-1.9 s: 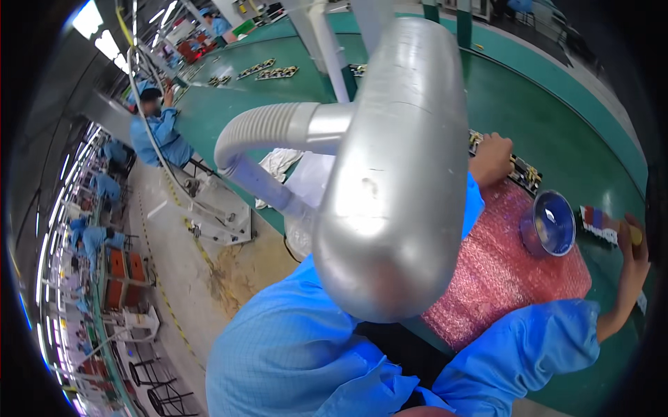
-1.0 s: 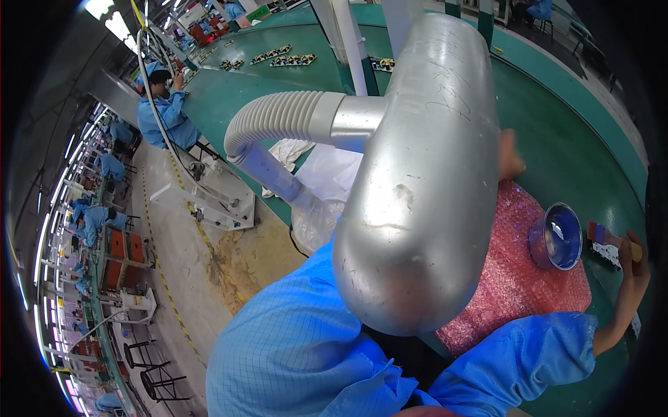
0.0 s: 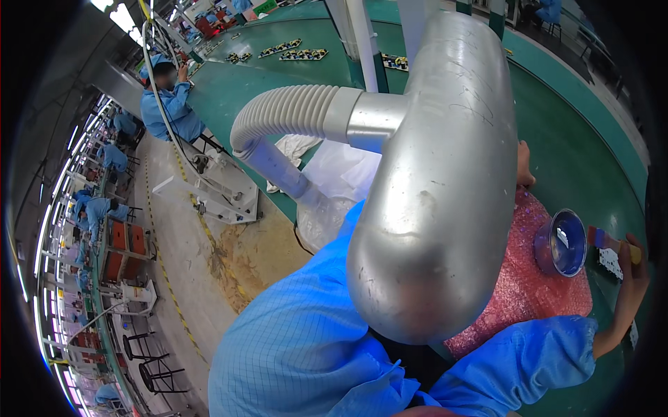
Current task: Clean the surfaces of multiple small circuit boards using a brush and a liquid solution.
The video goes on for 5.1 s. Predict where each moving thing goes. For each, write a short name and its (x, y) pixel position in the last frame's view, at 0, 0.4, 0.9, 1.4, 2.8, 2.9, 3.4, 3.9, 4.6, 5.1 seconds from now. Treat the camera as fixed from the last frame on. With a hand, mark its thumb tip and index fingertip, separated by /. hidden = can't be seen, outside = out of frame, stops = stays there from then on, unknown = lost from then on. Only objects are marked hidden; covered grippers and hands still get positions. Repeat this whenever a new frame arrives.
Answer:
yellow-handled brush: (613, 244) (613, 242) (615, 240) (611, 238) (599, 236) (602, 235) (608, 233) (598, 238) (626, 209) (613, 169)
long white circuit board: hidden (527, 177) (503, 146) (545, 137) (565, 152) (564, 152) (567, 152) (568, 155) (562, 139) (591, 166)
left hand: (522, 175)/(510, 149) (521, 173)/(513, 151) (524, 180)/(517, 158) (556, 146)/(545, 128) (561, 127)/(560, 132) (561, 127)/(560, 132) (562, 129)/(563, 136) (562, 131)/(563, 137) (544, 110)/(550, 119) (573, 135)/(586, 140)
right hand: (628, 245)/(629, 235) (627, 244)/(628, 235) (627, 243)/(628, 236) (624, 241)/(625, 233) (613, 233)/(612, 231) (616, 234)/(616, 230) (622, 232)/(620, 229) (613, 230)/(612, 224) (641, 223)/(641, 215) (634, 189)/(632, 175)

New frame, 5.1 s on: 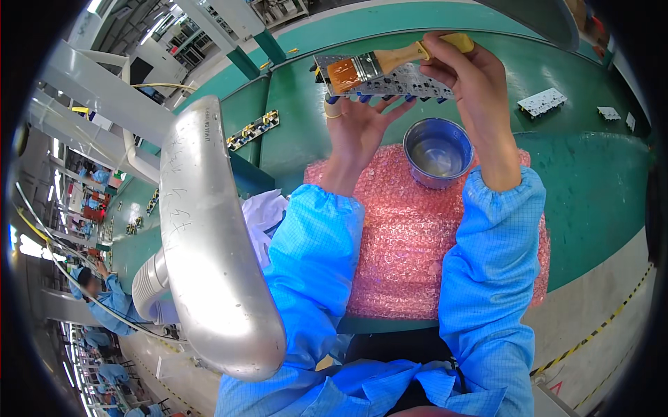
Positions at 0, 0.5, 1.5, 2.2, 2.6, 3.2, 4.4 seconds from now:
yellow-handled brush: (397, 58) (427, 61) (461, 56) (395, 38) (469, 54) (473, 43) (428, 48)
long white circuit board: (386, 79) (363, 69) (349, 58) (391, 79) (360, 60) (355, 60) (357, 66)
left hand: (337, 84)/(367, 64) (319, 80)/(346, 59) (281, 79)/(323, 56) (335, 79)/(368, 60) (303, 75)/(337, 52) (286, 76)/(327, 56) (296, 76)/(332, 61)
right hand: (433, 43)/(424, 34) (450, 48)/(446, 46) (484, 45)/(481, 45) (435, 29)/(424, 24) (486, 45)/(484, 44) (485, 44)/(484, 35) (435, 56)/(431, 43)

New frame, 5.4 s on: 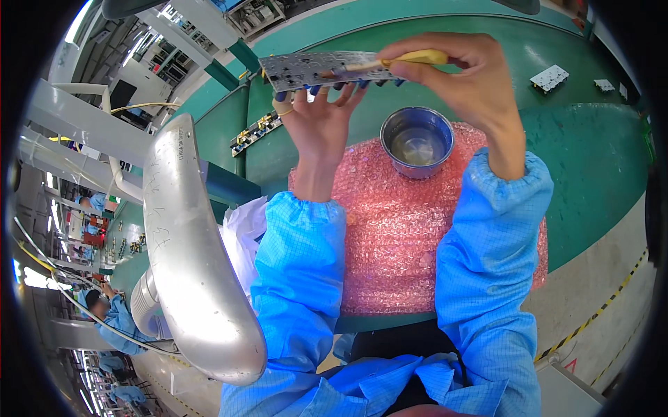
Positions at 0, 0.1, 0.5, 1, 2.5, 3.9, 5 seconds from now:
yellow-handled brush: (382, 64) (390, 51) (386, 58) (389, 59) (434, 56) (411, 75) (429, 116)
long white circuit board: (334, 69) (335, 69) (343, 71) (341, 73) (442, 88) stops
long white circuit board: (258, 132) (258, 132) (258, 132) (258, 132) (315, 135) (310, 140) (336, 93)
left hand: (287, 84)/(315, 64) (286, 84)/(314, 64) (298, 83)/(323, 63) (292, 86)/(315, 70) (333, 121)/(316, 120) (343, 135)/(323, 128) (313, 81)/(324, 75)
right hand: (398, 68)/(388, 51) (402, 57)/(395, 37) (402, 63)/(391, 39) (404, 65)/(397, 43) (445, 53)/(440, 41) (419, 69)/(417, 60) (430, 111)/(428, 101)

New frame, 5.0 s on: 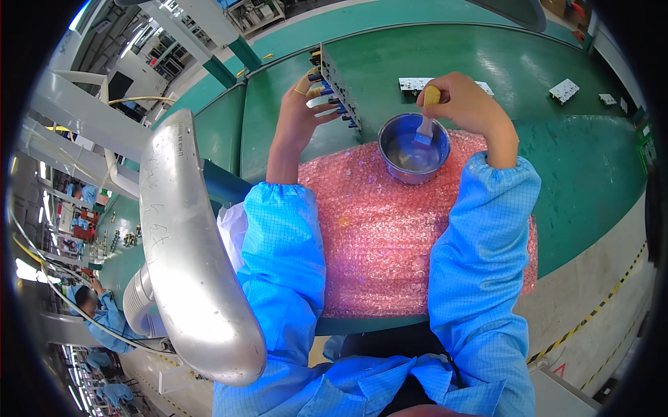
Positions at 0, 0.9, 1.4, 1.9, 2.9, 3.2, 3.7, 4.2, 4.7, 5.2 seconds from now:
yellow-handled brush: (427, 118) (442, 83) (446, 101) (457, 68) (374, 53) (427, 55) (445, 56) (458, 57) (396, 33) (405, 43)
long white circuit board: (337, 88) (348, 87) (349, 86) (346, 86) (363, 70) (343, 61) (351, 63) (363, 67) (375, 72) (373, 72)
left hand: (311, 78)/(322, 73) (321, 77)/(334, 75) (324, 77)/(336, 76) (313, 76)/(328, 75) (319, 76)/(345, 55) (297, 72)/(320, 49) (291, 74)/(322, 47) unknown
right hand: (428, 112)/(426, 103) (446, 68)/(446, 67) (449, 82)/(445, 78) (471, 53)/(465, 48) (409, 35)/(399, 31) (448, 43)/(445, 42) (465, 45)/(462, 42) (477, 45)/(474, 42) (438, 23)/(427, 22) (438, 34)/(431, 31)

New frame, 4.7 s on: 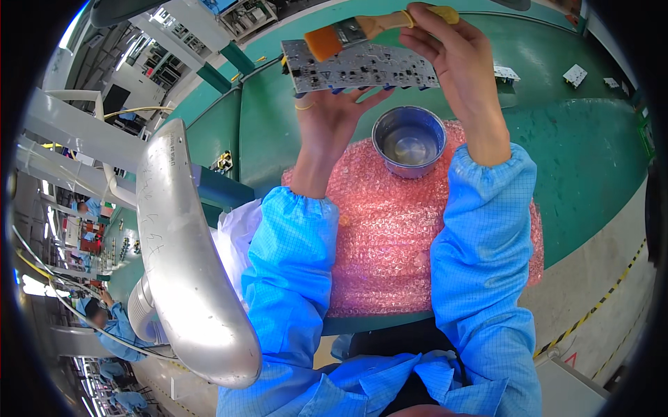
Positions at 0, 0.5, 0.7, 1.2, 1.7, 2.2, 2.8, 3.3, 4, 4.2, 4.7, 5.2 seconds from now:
yellow-handled brush: (380, 25) (390, 35) (448, 40) (469, 36) (443, 44) (424, 39) (415, 53) (410, 37) (392, 55) (384, 30) (372, 38) (368, 53)
long white circuit board: (360, 67) (353, 68) (332, 64) (333, 60) (323, 57) (338, 59) (329, 58) (341, 60) (337, 59) (353, 62) (362, 65) (353, 65)
left hand: (308, 72)/(338, 49) (307, 73)/(342, 49) (289, 78)/(317, 43) (271, 78)/(309, 42) (262, 74)/(297, 51) (270, 71)/(306, 51) (272, 70)/(306, 55) (284, 69)/(315, 59) (290, 70)/(314, 59) (302, 69)/(324, 59) (316, 69)/(337, 58) (312, 70)/(330, 63)
right hand: (421, 11)/(411, 10) (423, 22)/(417, 20) (468, 30)/(465, 28) (481, 30)/(477, 23) (455, 48)/(448, 36) (434, 45)/(427, 34) (426, 50)/(417, 38) (415, 44)/(409, 31) (398, 58)/(389, 39) (395, 43)/(389, 23) (383, 48)/(373, 28) (381, 60)/(372, 42)

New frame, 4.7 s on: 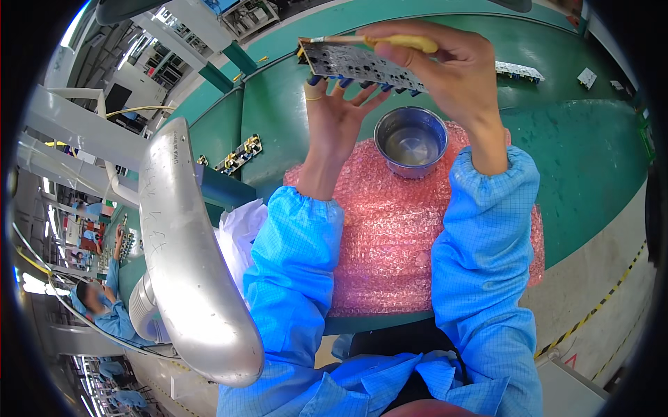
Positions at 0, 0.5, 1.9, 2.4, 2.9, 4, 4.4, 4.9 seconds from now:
yellow-handled brush: (371, 41) (367, 55) (465, 43) (459, 44) (456, 47) (442, 53) (421, 99) (420, 104)
long white circuit board: (361, 67) (352, 66) (334, 80) (395, 99) stops
long white circuit board: (241, 155) (241, 155) (241, 155) (241, 155) (249, 157) (293, 149) (294, 151) (279, 142)
left hand: (316, 71)/(337, 60) (312, 71)/(330, 65) (274, 88)/(300, 81) (299, 116)/(292, 108) (296, 129)/(272, 127) (326, 130)/(304, 128) (327, 131)/(307, 126) (317, 89)/(319, 84)
right hand: (381, 50)/(372, 30) (380, 62)/(371, 44) (482, 32)/(478, 32) (474, 33)/(472, 32) (468, 35)/(466, 34) (451, 40)/(450, 36) (423, 87)/(422, 82) (421, 91)/(419, 83)

